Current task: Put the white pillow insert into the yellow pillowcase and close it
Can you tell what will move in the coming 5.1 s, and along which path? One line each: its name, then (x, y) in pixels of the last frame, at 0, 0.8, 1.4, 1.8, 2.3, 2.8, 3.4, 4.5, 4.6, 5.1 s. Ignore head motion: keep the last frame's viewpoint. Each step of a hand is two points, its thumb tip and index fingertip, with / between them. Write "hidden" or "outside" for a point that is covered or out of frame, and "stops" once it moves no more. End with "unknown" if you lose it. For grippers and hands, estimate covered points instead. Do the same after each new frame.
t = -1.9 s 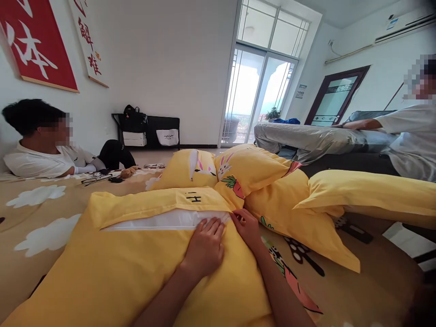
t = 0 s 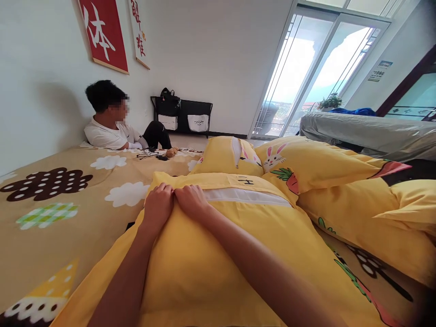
yellow pillowcase with white insert inside: (221, 243) (217, 241) (216, 242) (219, 241) (219, 241) (218, 241) (216, 243) (258, 268) (262, 275) (261, 274)
left hand: (171, 191)/(172, 198) (165, 189)/(163, 198) (174, 194)/(169, 202) (172, 192)/(167, 199) (171, 192)/(167, 199) (168, 187)/(166, 194) (166, 185)/(161, 193) (267, 234)/(259, 239) (269, 242)/(263, 245) (274, 271)/(258, 278)
right hand: (179, 195)/(178, 199) (176, 196)/(174, 198) (180, 196)/(179, 199) (179, 195)/(177, 196) (178, 197)/(176, 198) (178, 191)/(178, 194) (207, 197)/(205, 197) (298, 251)/(293, 258) (307, 267)/(299, 273) (375, 290)/(355, 294)

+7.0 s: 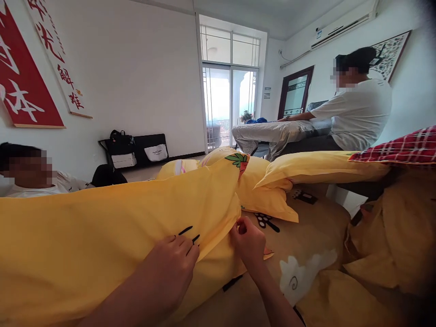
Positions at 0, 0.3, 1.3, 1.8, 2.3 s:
yellow pillowcase with white insert inside: (133, 254) (131, 255) (155, 250) (148, 252) (139, 256)
left hand: (185, 262)/(189, 272) (183, 255)/(187, 263) unknown
right hand: (234, 221)/(237, 228) (233, 218)/(233, 215) (212, 193)/(214, 198) unknown

